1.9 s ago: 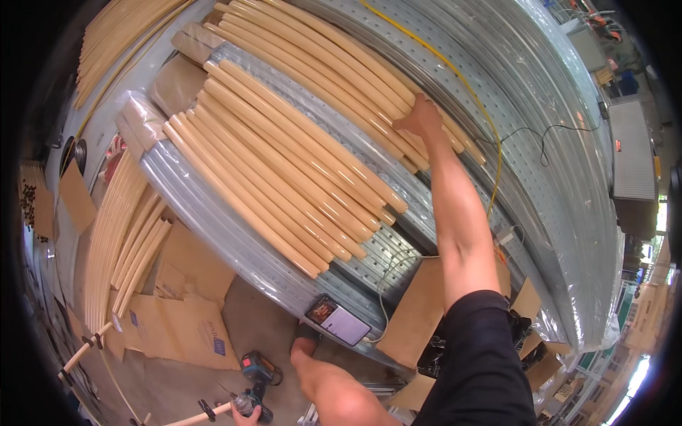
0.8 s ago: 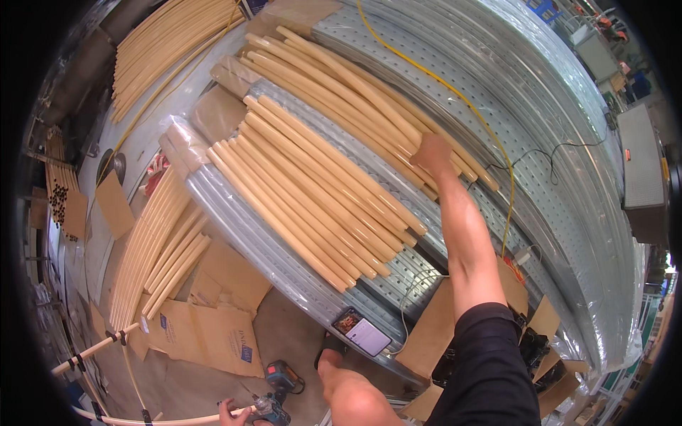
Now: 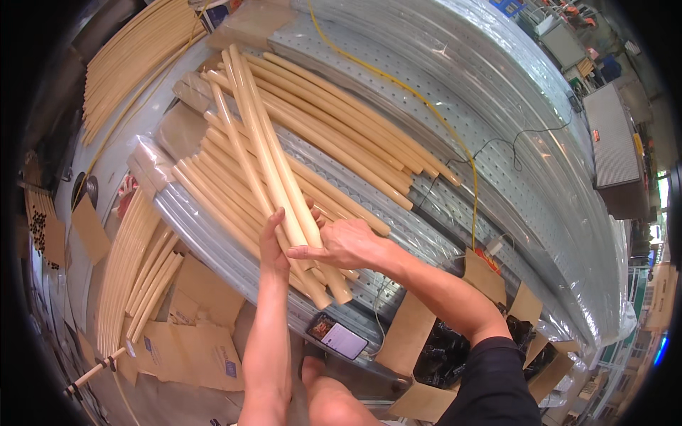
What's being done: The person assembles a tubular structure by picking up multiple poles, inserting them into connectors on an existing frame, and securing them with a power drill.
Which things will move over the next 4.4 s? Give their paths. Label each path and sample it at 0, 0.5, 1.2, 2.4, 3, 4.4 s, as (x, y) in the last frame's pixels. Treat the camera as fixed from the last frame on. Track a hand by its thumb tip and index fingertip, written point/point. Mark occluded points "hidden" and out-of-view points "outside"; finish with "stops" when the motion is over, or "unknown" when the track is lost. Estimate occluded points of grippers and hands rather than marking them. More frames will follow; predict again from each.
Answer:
bundle of beige poles: (275, 176) (252, 197) (258, 288) (262, 366) outside outside
left hand: (277, 207)/(298, 193) (248, 216)/(270, 204) (272, 341)/(278, 328) (316, 423)/(283, 400) outside outside
right hand: (295, 259)/(329, 249) (383, 188)/(397, 179) (289, 326)/(286, 335) (229, 360)/(213, 327) outside outside

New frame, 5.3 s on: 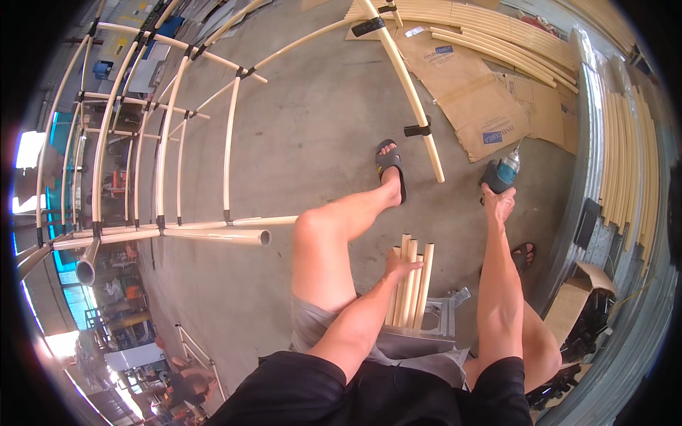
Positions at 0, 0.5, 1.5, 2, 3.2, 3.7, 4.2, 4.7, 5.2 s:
teal cordless drill: (501, 174) (474, 294) (304, 393) (293, 309) (235, 261) (231, 257) (231, 266) (231, 268) (233, 255)
bundle of beige poles: (410, 283) (401, 283) (249, 290) stops
left hand: (419, 263)/(391, 248) (409, 290)/(391, 255) (201, 218)/(198, 209) (198, 213)/(202, 216) (206, 227)/(211, 227) (208, 237)/(215, 238) (218, 241)/(230, 243) (229, 239)/(239, 244) (218, 239)/(220, 244)
right hand: (485, 184)/(505, 189) (487, 283)/(500, 282) (333, 405)/(347, 388) (307, 293)/(317, 295) (256, 246)/(247, 246) (248, 241)/(242, 240) (243, 253)/(243, 252) (237, 252)/(239, 254) (247, 241)/(242, 242)

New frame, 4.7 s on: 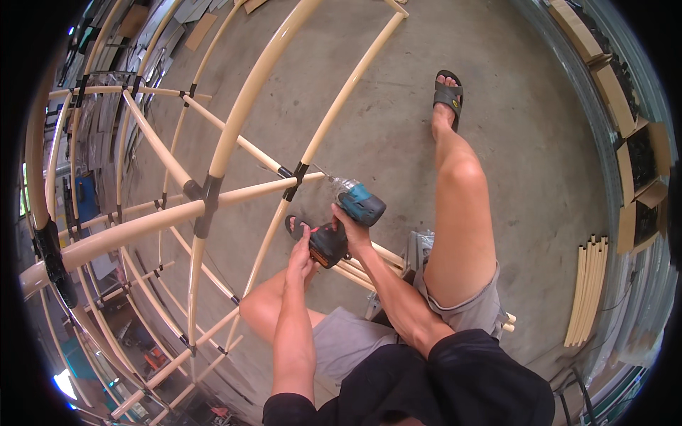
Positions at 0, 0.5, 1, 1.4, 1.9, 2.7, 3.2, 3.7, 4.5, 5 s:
teal cordless drill: (345, 218) (328, 227) (328, 229) (327, 227) (329, 230) (334, 225) (327, 232) stops
beige pole: (350, 84) (350, 84) (350, 84) (350, 84) (350, 84) (350, 84) (352, 93) (351, 93) (371, 111) (428, 127)
left hand: (305, 227)/(319, 229) (294, 234)/(299, 245) (292, 235)/(295, 248) (285, 240)/(294, 246) (292, 233)/(290, 245) (311, 200)/(298, 192) (331, 145)/(324, 145) (333, 131)/(323, 141) (394, 90)/(380, 106) (409, 204)/(404, 202)
right hand: (333, 206)/(336, 211) (328, 202)/(323, 212) (327, 205)/(323, 215) (322, 206)/(322, 215) (328, 204)/(327, 215) (333, 201)/(331, 211) (326, 210)/(321, 220) (319, 214)/(315, 222) unknown

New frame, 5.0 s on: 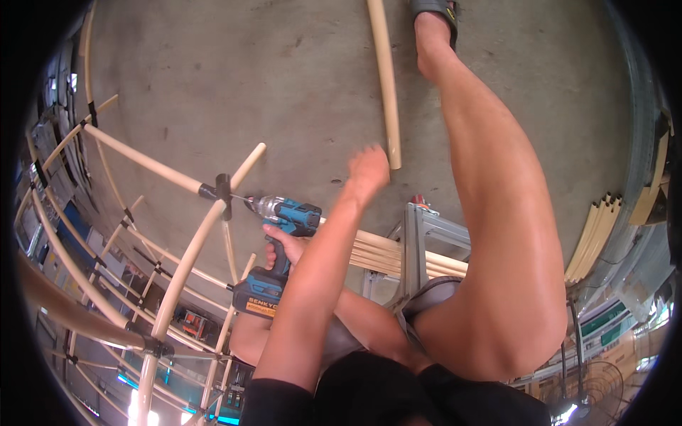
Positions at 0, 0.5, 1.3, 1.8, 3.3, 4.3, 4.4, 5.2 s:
teal cordless drill: (279, 247) (276, 244) (280, 233) (267, 208) (278, 249) stops
beige pole: hidden (378, 238) (414, 212) (406, 140) (219, 34) (244, 49) (232, 55) (224, 80)
left hand: (385, 163)/(377, 158) (354, 236)/(355, 234) (407, 191)/(402, 189) (368, 80)/(381, 55) unknown
right hand: (266, 229)/(274, 237) (263, 228)/(273, 238) (269, 222)/(271, 228) (271, 235)/(271, 225) (269, 231)/(261, 226) (266, 232)/(266, 236) stops

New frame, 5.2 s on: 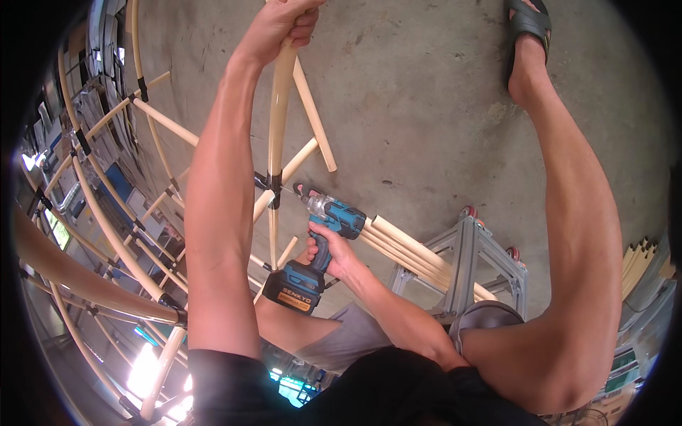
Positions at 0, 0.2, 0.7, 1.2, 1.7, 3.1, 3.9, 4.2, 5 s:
teal cordless drill: (320, 245) (320, 245) (319, 243) (324, 238) (324, 233) (284, 308) (282, 317) (284, 306) (336, 265)
beige pole: (72, 275) (72, 275) (72, 275) (72, 275) (72, 275) (72, 264) (84, 258) (74, 211) (338, 92)
beige pole: (280, 91) (276, 100) (275, 96) (159, 210) stops
left hand: outside/(301, 12) outside/(302, 11) outside/(312, 15) (330, 115)/(322, 111) (239, 283)/(238, 260) (164, 284)/(165, 259) (165, 271)/(166, 250) (174, 248)/(172, 237) (362, 169)/(334, 174)
right hand: (311, 224)/(311, 231) (312, 222)/(311, 230) (309, 225)/(311, 231) (308, 226)/(312, 231) (311, 221)/(315, 226) (278, 309)/(268, 303) (275, 315)/(260, 307) (278, 306)/(263, 296) (322, 266)/(314, 249)

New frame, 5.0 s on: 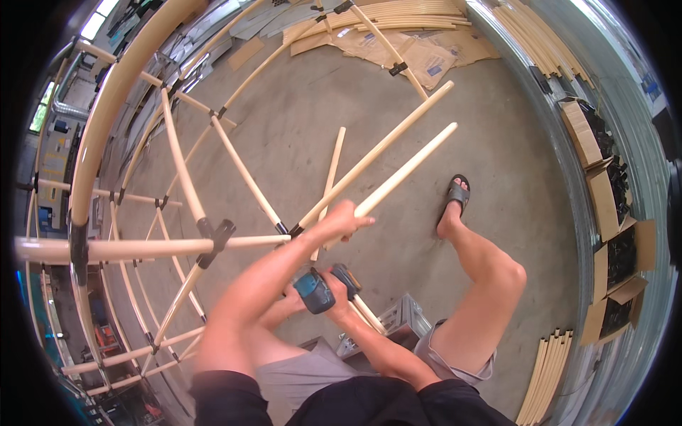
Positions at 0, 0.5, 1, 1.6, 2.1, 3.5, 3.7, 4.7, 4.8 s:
teal cordless drill: (323, 289) (326, 319) (372, 238) (387, 243) (407, 238) (340, 275) (295, 292) (279, 295) (276, 295)
beige pole: (392, 183) (340, 175) (334, 181) stops
beige pole: hidden hidden (344, 326) (305, 296) (265, 311) (315, 143) (269, 154) (248, 153) (246, 154)
left hand: (374, 223)/(355, 227) (333, 231)/(325, 228) (327, 319)/(323, 316) (325, 296)/(327, 301) (277, 301)/(280, 313) (352, 137)/(323, 155) (328, 105)/(298, 128) (292, 94)/(273, 122) (287, 95)/(270, 123)
right hand: (312, 288)/(315, 272) (284, 322)/(285, 309) (356, 239)/(365, 236) (370, 239)/(379, 236) (391, 237)/(402, 233) (329, 274)/(330, 261) (287, 292)/(283, 273) (270, 297)/(267, 278) (268, 298)/(267, 278)

